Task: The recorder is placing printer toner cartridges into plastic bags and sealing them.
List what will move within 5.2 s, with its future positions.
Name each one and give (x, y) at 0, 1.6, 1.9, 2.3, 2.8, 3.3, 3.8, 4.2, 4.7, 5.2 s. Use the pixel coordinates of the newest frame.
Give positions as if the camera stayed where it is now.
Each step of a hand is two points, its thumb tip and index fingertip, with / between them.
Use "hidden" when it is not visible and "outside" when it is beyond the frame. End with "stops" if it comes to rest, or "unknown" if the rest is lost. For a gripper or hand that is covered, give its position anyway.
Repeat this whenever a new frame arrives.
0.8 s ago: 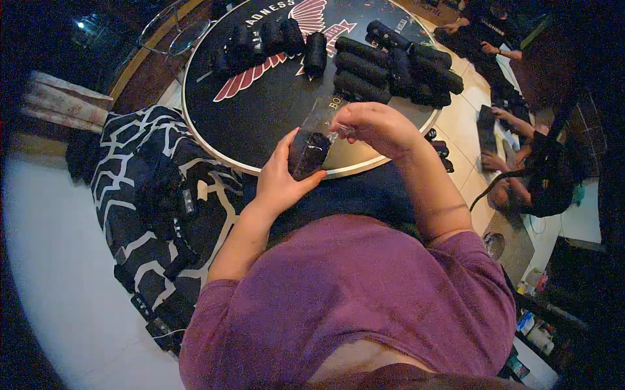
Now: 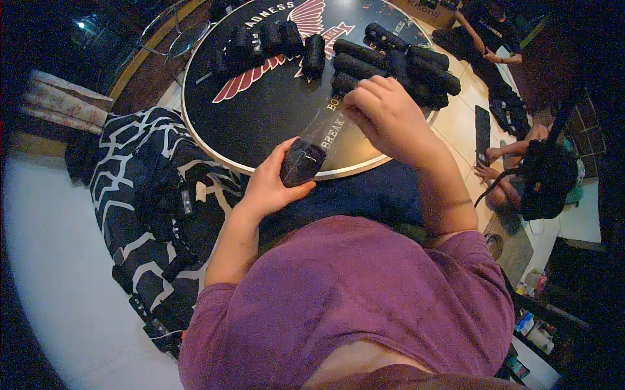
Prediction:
black cylindrical cartridge in clear plastic bag: (303, 162) (313, 181) (314, 184) (316, 187) (312, 191) (305, 192) (304, 187) (303, 187) (306, 150) (323, 94)
left hand: (313, 185)/(297, 140) (299, 156)/(305, 145) (304, 159)/(313, 155) (300, 162)/(309, 161) (294, 172)/(284, 149) (297, 189)/(294, 168) (298, 182)/(292, 161) (302, 182)/(302, 173) (283, 177)/(271, 161) (241, 232)/(248, 222)
right hand: (349, 112)/(355, 104) (307, 167)/(310, 136) (315, 132)/(316, 118) (309, 134)/(309, 126) (313, 170)/(303, 165) (314, 171)/(309, 162) (312, 180)/(308, 151) (308, 196)/(313, 156) (298, 149)/(305, 126) (310, 81)/(323, 68)

